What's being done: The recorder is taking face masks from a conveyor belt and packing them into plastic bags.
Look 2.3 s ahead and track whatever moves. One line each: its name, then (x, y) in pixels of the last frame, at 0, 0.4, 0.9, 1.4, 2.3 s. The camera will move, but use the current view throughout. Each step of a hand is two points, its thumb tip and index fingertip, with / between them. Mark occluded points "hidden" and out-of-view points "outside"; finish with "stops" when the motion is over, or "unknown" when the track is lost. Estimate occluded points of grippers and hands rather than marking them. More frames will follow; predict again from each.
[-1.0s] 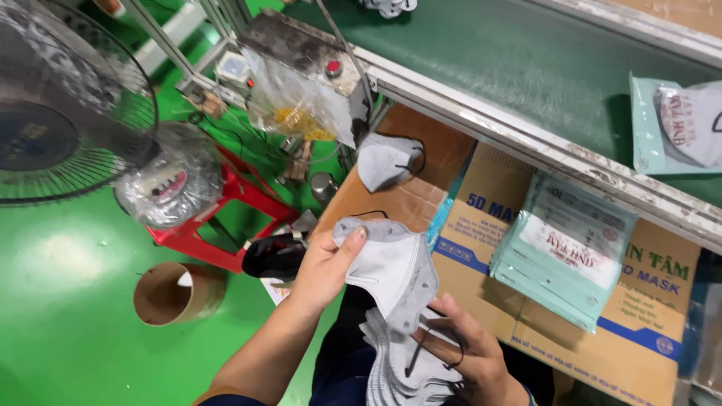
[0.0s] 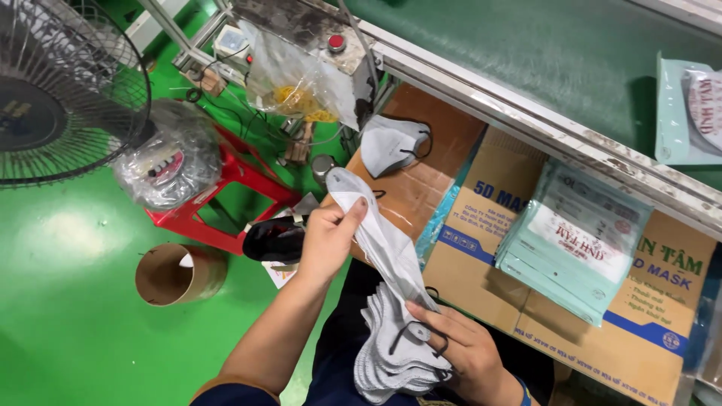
stack of grey face masks: (395, 316) (398, 307) (404, 306) (421, 300) (425, 249)
left hand: (363, 204)/(374, 213) (352, 204)/(366, 218) (363, 210)/(379, 227) (383, 239)/(399, 252) (407, 249)/(423, 199)
right hand: (419, 355)/(416, 325) (435, 352)/(420, 331) (434, 363)/(418, 333) (436, 339)/(429, 313) (430, 255)/(445, 218)

